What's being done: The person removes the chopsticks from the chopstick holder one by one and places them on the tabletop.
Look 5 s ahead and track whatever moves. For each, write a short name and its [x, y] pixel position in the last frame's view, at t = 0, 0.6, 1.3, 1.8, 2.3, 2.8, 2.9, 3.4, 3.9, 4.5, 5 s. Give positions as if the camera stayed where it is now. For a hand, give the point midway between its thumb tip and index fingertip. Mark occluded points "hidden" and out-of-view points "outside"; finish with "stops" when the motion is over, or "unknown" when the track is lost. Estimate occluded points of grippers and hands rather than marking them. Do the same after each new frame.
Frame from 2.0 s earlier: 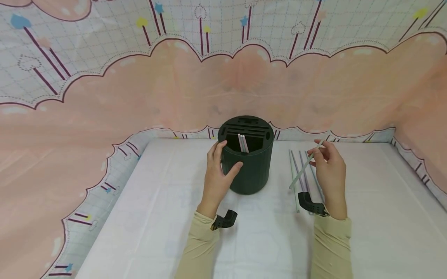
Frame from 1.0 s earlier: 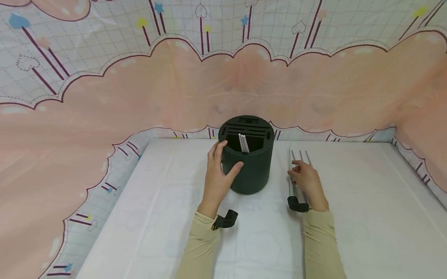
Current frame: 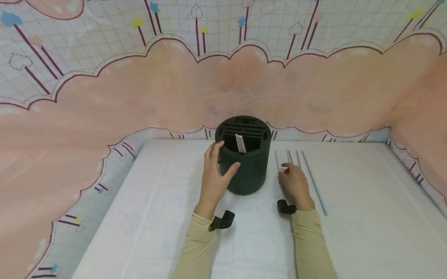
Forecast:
pink chopstick: hidden hidden hidden hidden [263, 144] [275, 147] [282, 146] [331, 142] [316, 151] [301, 158] [289, 174]
right hand: [277, 168] [286, 146] [245, 152] [244, 156] [252, 153] [269, 149] [273, 148] [329, 139] [324, 137] [296, 153] [285, 164]

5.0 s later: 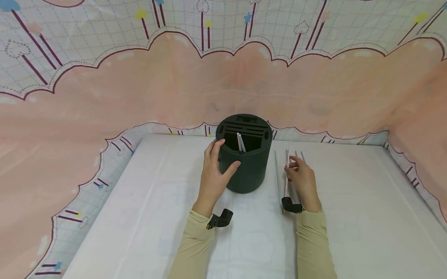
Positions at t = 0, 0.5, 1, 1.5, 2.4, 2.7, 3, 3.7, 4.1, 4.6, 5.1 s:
pink chopstick: [286, 172] [283, 179] [282, 181] [285, 185] stops
blue chopstick: hidden hidden hidden hidden [243, 145] [243, 145] [249, 144] [271, 149] [291, 152] [327, 147] [355, 148]
right hand: [283, 161] [278, 167] [277, 169] [278, 152] [242, 152] [238, 152] [244, 151] [263, 150] [283, 148] [330, 144] [350, 142]

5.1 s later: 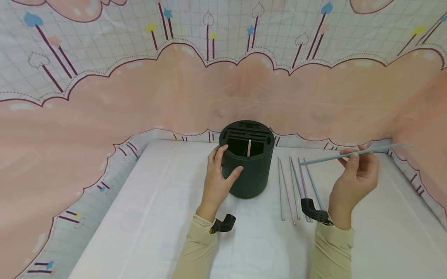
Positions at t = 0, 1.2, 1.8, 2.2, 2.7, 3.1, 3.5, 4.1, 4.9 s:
blue chopstick: [353, 154] [334, 179] [323, 184] [320, 189] stops
pink chopstick: [249, 148] [249, 148] [249, 148] [249, 148] [249, 148] [249, 148] [249, 148] [252, 144] [254, 135]
right hand: [350, 149] [331, 172] [319, 184] [321, 176] [306, 154] [286, 148] [252, 147] [243, 154] [247, 141]

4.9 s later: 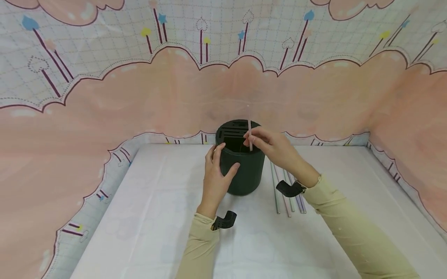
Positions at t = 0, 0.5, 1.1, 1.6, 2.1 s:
pink chopstick: [250, 132] [276, 114] [314, 124] [322, 161] [318, 180]
right hand: [243, 139] [268, 113] [306, 119] [314, 153] [310, 169]

